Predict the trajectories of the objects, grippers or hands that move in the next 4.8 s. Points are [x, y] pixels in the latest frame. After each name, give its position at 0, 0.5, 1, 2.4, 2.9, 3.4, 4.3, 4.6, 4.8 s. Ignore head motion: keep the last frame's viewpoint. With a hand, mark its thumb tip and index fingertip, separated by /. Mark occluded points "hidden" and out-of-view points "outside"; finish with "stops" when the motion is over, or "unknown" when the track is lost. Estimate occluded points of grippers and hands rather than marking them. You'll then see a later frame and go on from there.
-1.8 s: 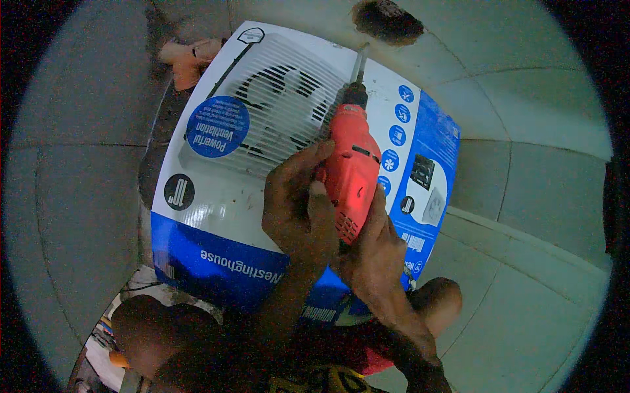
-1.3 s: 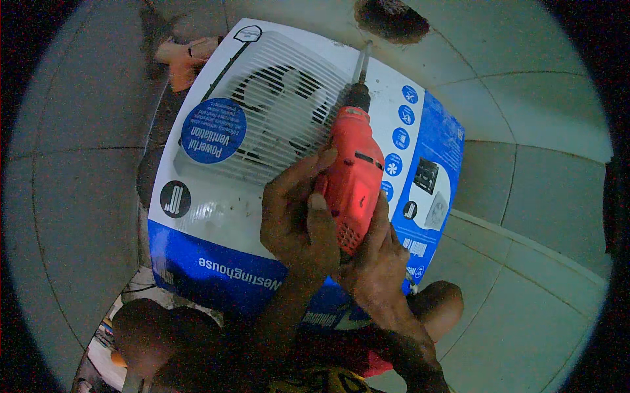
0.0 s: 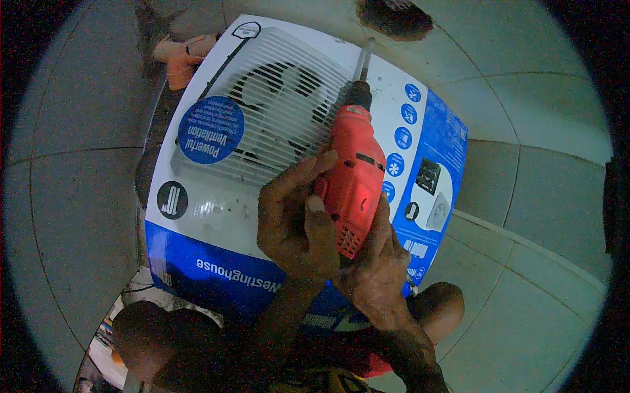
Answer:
red corded electric drill: [353, 170] [357, 168] [357, 165] [351, 157] [339, 151] [351, 163] stops
left hand: [314, 196]/[304, 163] [337, 199]/[322, 164] [352, 186]/[327, 142] [369, 188]/[328, 130] [369, 156]/[316, 123] [378, 174]/[356, 157] [378, 168]/[365, 147] [381, 171]/[367, 150] [377, 165]/[363, 145]
right hand: [334, 251]/[388, 194] [336, 247]/[386, 193] [332, 239]/[387, 190] [329, 228]/[376, 187] [322, 223]/[374, 180] [320, 228]/[372, 181] [319, 224]/[374, 182] stops

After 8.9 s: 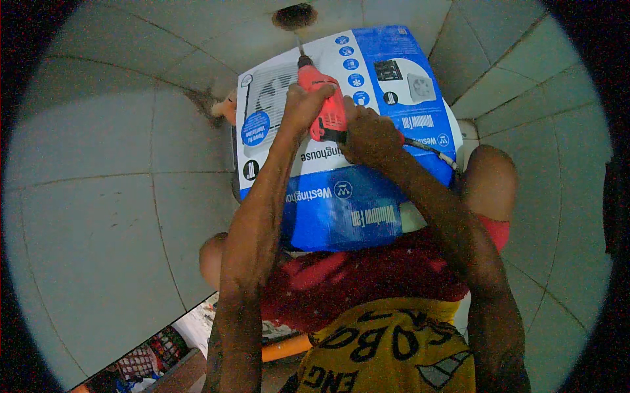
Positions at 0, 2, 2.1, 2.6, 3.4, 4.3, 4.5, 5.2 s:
left hand: [338, 89]/[332, 91] [339, 90]/[326, 90] [337, 90]/[319, 88] [319, 79]/[311, 76] [344, 100]/[324, 101] [347, 103]/[322, 101] stops

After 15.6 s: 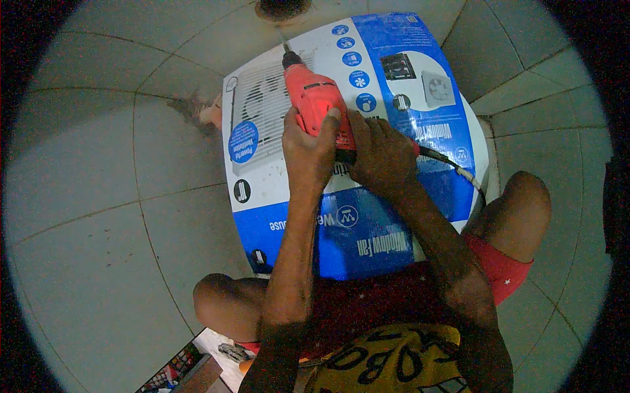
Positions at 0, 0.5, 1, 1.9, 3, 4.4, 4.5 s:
red corded electric drill: [318, 99] [318, 100] [317, 99] [315, 98] [325, 102] [335, 99] [341, 98]
left hand: [338, 112]/[313, 106] [338, 111]/[310, 107] [339, 111]/[310, 107] [337, 108]/[308, 105] [314, 64]/[315, 78] [333, 63]/[327, 72] [330, 60]/[333, 71]

